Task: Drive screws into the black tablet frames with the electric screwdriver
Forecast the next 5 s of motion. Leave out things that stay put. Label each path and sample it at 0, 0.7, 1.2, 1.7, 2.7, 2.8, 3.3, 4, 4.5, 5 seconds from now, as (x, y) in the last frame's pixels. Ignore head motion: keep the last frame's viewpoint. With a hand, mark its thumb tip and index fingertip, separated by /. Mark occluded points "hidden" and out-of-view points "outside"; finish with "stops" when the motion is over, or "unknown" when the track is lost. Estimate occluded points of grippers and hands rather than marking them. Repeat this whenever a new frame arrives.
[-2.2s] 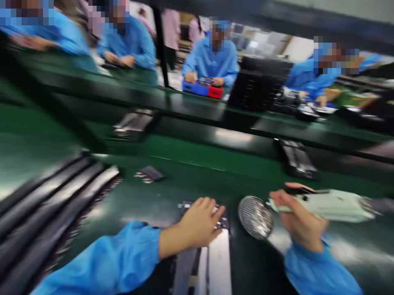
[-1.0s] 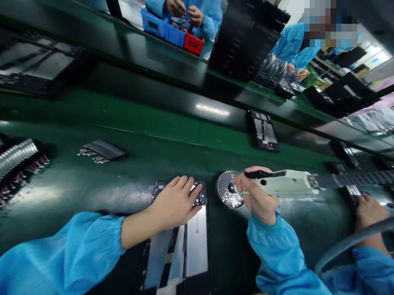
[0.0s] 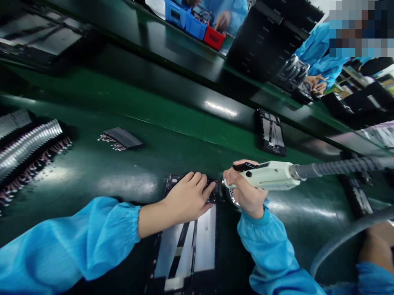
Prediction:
white electric screwdriver: (267, 176) (269, 178) (288, 187) (307, 195) (289, 188) (290, 188) (293, 190) (276, 198) (267, 195) (266, 198)

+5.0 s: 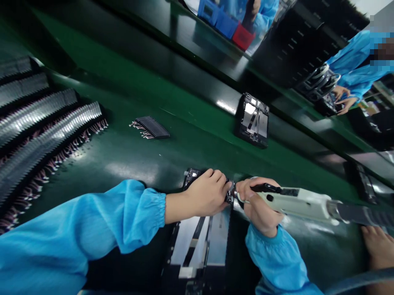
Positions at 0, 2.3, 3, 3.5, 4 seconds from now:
white electric screwdriver: (295, 204) (345, 190) (391, 217) (323, 209) (319, 207)
black tablet frame: (201, 231) (198, 83) (219, 85) stops
black tablet frame: (254, 120) (254, 120) (210, 148) (200, 202) (200, 202)
left hand: (227, 204)/(226, 185) (202, 114)/(205, 104) (195, 177)/(215, 161) (170, 145)/(164, 137) (169, 135)/(156, 133)
right hand: (247, 190)/(251, 189) (320, 178)/(326, 172) (339, 193)/(347, 189) (285, 194)/(290, 189) (280, 194)/(286, 189)

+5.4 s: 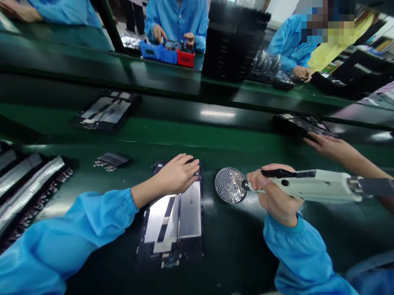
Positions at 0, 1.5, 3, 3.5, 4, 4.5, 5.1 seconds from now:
white electric screwdriver: (311, 186) (239, 178) (237, 183) (274, 175) (267, 173) stops
left hand: (198, 175)/(199, 169) (210, 216)/(207, 193) (210, 216)/(207, 193) (206, 213)/(205, 192) stops
right hand: (260, 179)/(268, 171) (210, 182)/(207, 171) (206, 184)/(206, 181) (244, 175)/(246, 167) (237, 175)/(239, 167) stops

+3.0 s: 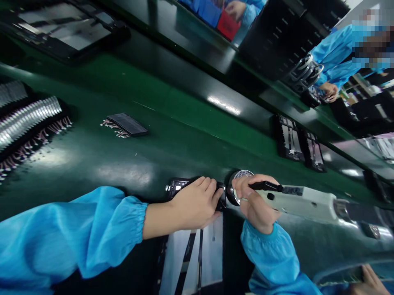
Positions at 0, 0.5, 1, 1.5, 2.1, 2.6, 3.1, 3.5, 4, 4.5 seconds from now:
white electric screwdriver: (297, 202) (323, 201) (309, 194) (305, 194) (305, 195) (304, 196) (335, 231) (304, 221) (298, 222) (301, 216)
right hand: (244, 188)/(250, 186) (279, 187)/(288, 181) (268, 184)/(277, 177) (266, 184)/(274, 178) (266, 183)/(274, 179) (267, 184)/(274, 177) (263, 202)/(274, 192) (246, 201)/(251, 193) (242, 202)/(247, 200) (248, 199)/(257, 189)

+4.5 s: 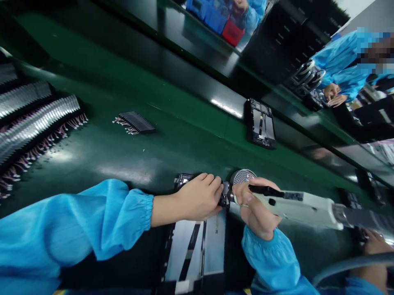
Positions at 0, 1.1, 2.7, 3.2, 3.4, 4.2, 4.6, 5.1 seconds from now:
white electric screwdriver: (297, 207) (351, 190) hidden (339, 184) (339, 184) (325, 177) (339, 186) (301, 189)
black tablet frame: (197, 237) (217, 116) (241, 85) stops
left hand: (222, 208)/(220, 186) (202, 144)/(206, 137) (146, 126)/(144, 126) (152, 129)/(148, 128) (172, 132)/(160, 131) (221, 174)/(222, 167) (215, 185)/(222, 171) (213, 198)/(218, 181)
right hand: (248, 193)/(256, 183) (319, 174)/(326, 173) unknown

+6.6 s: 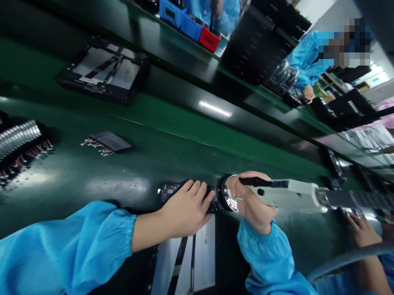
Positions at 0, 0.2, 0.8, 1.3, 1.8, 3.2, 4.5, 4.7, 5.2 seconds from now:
white electric screwdriver: (286, 195) (278, 195) (276, 192) (286, 196) (278, 196) (284, 216) (272, 218) (274, 217) (324, 207)
left hand: (212, 214)/(212, 191) (213, 215)/(213, 191) (213, 215)/(213, 191) (212, 214)/(212, 191) (208, 211)/(210, 192) (212, 213)/(211, 189) (213, 214)/(212, 189) (212, 215)/(211, 190) (203, 260)/(211, 238)
right hand: (240, 186)/(245, 179) (235, 187)/(239, 178) (233, 186)/(237, 182) (245, 188)/(250, 179) (243, 188)/(246, 183) (230, 201)/(233, 193) (226, 203)/(228, 196) (226, 203)/(229, 196) (277, 191)/(287, 179)

